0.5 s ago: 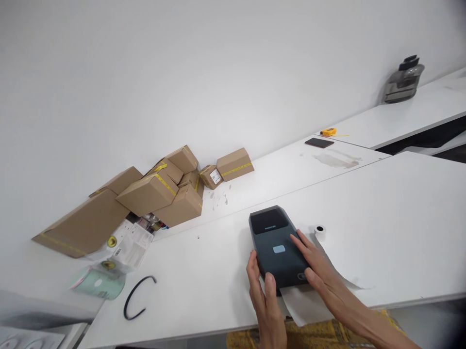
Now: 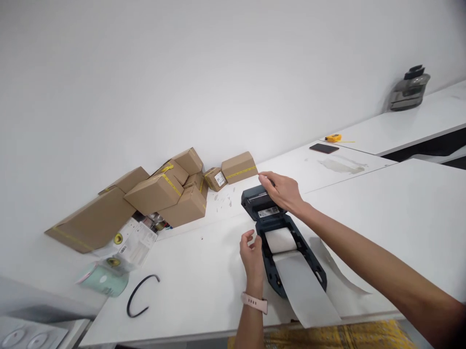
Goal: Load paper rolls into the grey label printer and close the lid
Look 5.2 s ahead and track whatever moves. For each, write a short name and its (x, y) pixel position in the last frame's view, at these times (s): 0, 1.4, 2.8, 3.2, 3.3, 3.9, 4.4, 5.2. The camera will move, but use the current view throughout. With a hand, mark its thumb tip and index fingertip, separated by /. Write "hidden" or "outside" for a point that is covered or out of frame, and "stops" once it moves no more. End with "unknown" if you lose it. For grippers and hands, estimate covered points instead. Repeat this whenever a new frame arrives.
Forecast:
large white label roll: (280, 240) (276, 240) (312, 211) stops
small white paper roll: (325, 235) (325, 235) (325, 235) (325, 235) (325, 235) (323, 235) (280, 248) (280, 249)
left hand: (256, 235)/(254, 231) (260, 233)/(254, 227) (260, 232)/(257, 229) (260, 232)/(256, 228) (260, 232)/(256, 228) (260, 232)/(262, 228) (263, 232)/(267, 229) (289, 279)/(295, 276)
right hand: (261, 177)/(258, 179) (280, 257)/(270, 239) (320, 213)/(306, 204) (361, 246)/(351, 248) (350, 251)/(343, 253) (322, 237)/(314, 232) (283, 252)/(284, 251) (284, 252)/(282, 250)

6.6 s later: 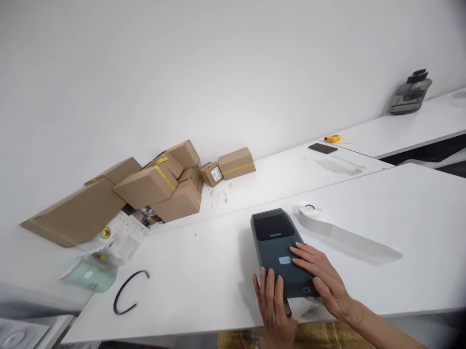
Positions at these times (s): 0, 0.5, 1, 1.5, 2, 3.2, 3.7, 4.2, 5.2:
grey label printer: (282, 254) (282, 251) (282, 254) (281, 253) (283, 252) (278, 245) stops
small white paper roll: (279, 250) (279, 250) (279, 250) (279, 250) (279, 250) (279, 250) (276, 251) (353, 266) (327, 245)
left hand: (300, 308)/(282, 282) (290, 309)/(280, 286) unknown
right hand: (314, 279)/(293, 262) (316, 276)/(296, 261) (318, 292)/(300, 268) (296, 271)/(283, 260) (320, 273)/(311, 243) (279, 212)/(271, 209) (271, 252)/(274, 253) (350, 268)/(337, 251) (321, 221)/(304, 201)

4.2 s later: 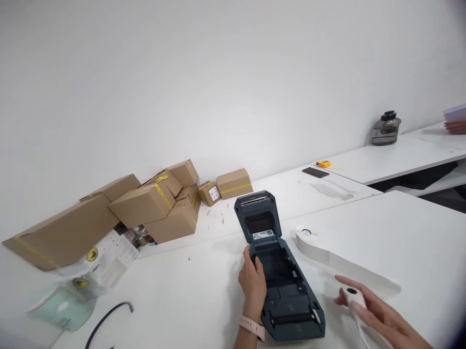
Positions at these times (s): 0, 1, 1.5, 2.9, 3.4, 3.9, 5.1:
large white label roll: (306, 239) (308, 238) hidden (276, 267) stops
small white paper roll: (354, 299) (322, 275) stops
right hand: (351, 301)/(337, 281) (319, 247)/(301, 225) unknown

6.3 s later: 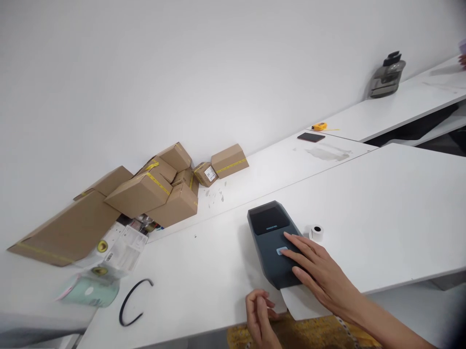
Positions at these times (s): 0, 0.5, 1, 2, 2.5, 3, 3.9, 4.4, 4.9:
grey label printer: (277, 245) (279, 247) (281, 247) (273, 232) (274, 232) (275, 233) stops
large white label roll: (274, 233) (274, 233) (274, 233) (274, 233) (274, 236) (272, 236) (285, 213) (292, 201) (292, 204)
left hand: (257, 297)/(267, 299) (266, 280)/(257, 265) (264, 279)/(256, 263) (254, 229)/(251, 223) stops
right hand: (298, 269)/(283, 253) (297, 269)/(283, 253) (320, 268)/(306, 241) (259, 169)/(254, 162) (265, 219)/(259, 214) (280, 249)/(260, 231) unknown

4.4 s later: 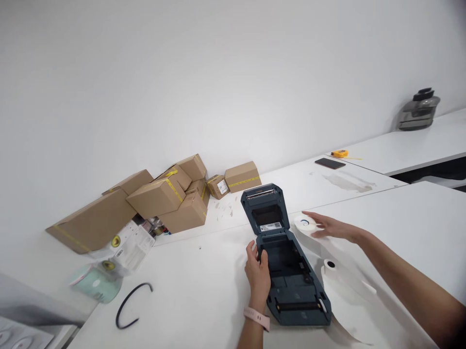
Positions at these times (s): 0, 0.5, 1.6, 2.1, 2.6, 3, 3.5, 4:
small white paper roll: (330, 269) (330, 269) (280, 268) (283, 264) (283, 264) (286, 268) stops
left hand: (264, 251)/(255, 242) (263, 250)/(256, 242) (263, 252)/(263, 247) (267, 254)/(266, 247) unknown

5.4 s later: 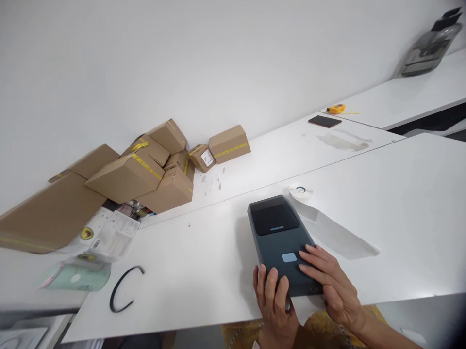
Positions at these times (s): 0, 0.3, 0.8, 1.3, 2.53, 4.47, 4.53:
grey label printer: (284, 246) (286, 249) (282, 251) (284, 252) (278, 232) stops
small white paper roll: (279, 243) (279, 243) (279, 243) (279, 243) (279, 243) (335, 220) (333, 219)
left hand: (286, 295)/(285, 279) (298, 313)/(300, 310) (296, 327)/(296, 313) (268, 291)/(253, 263) (265, 240)/(253, 218) (261, 244)/(251, 219) (261, 244)/(251, 219)
right hand: (326, 285)/(300, 267) (335, 291)/(304, 271) (308, 283)/(291, 260) (314, 278)/(301, 251) (290, 182)/(285, 170) (334, 223)/(332, 213) (337, 223)/(329, 208)

